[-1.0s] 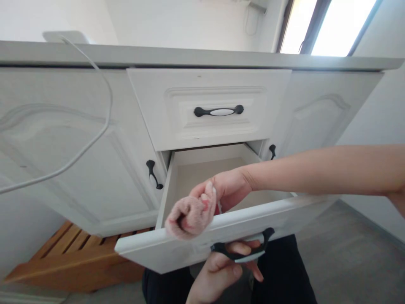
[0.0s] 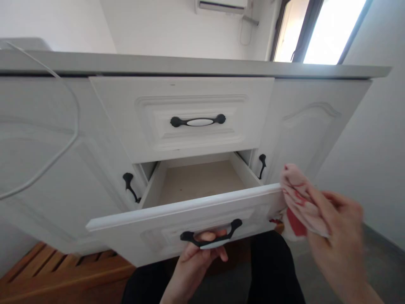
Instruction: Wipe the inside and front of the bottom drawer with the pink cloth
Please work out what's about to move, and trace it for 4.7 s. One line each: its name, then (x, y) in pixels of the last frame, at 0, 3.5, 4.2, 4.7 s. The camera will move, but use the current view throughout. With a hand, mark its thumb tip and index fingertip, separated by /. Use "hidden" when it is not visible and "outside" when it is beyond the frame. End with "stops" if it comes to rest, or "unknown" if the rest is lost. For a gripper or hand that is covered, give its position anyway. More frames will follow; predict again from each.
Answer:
pink cloth: (300, 203) (212, 191) (247, 208) (269, 244)
white drawer with black handle: (206, 224) (204, 174) stops
white drawer with black handle: hidden (201, 213) (204, 212) (208, 243)
left hand: (208, 251)/(210, 236) (220, 303)/(216, 301) (204, 217)/(202, 214) (208, 259)/(207, 253)
right hand: (314, 217)/(316, 187) (214, 200)/(200, 200) (250, 210)/(245, 198) (266, 228)/(266, 211)

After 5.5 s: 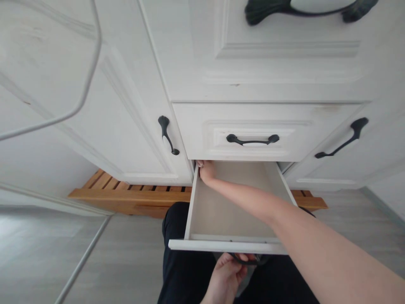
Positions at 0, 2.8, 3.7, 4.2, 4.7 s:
pink cloth: hidden hidden (226, 165) (245, 211) (230, 210)
left hand: (243, 262)/(243, 260) (241, 265)/(247, 262) (241, 274)/(248, 261) (246, 276)/(257, 263) (247, 251)/(254, 259)

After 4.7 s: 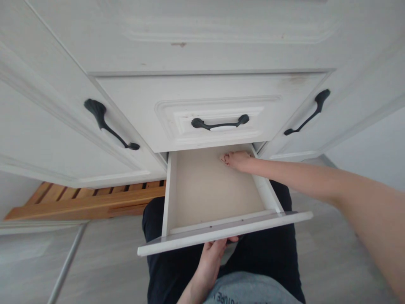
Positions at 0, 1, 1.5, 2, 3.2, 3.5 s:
pink cloth: (209, 198) (181, 201) hidden hidden hidden (284, 187)
white drawer with black handle: (225, 233) (227, 230) (229, 230) (226, 230) (220, 219) (220, 205)
left hand: (225, 234)/(233, 238) (224, 232)/(234, 240) (224, 232)/(234, 241) (225, 234)/(235, 241) (224, 224)/(232, 229) (221, 211)/(228, 208)

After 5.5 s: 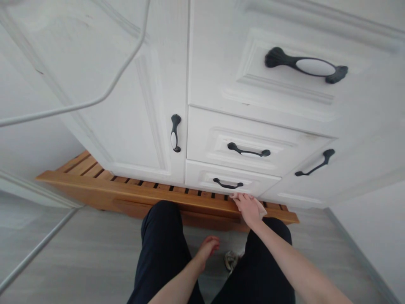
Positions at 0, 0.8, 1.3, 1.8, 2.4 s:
pink cloth: (252, 203) (222, 174) (270, 183) (240, 204) (229, 183)
left hand: (219, 243)/(218, 240) (210, 238)/(213, 237) (211, 240)/(212, 242) unknown
right hand: (237, 202)/(230, 200) (219, 184)/(210, 181) (263, 192)/(253, 190) (248, 203)/(240, 198) (222, 181)/(217, 179)

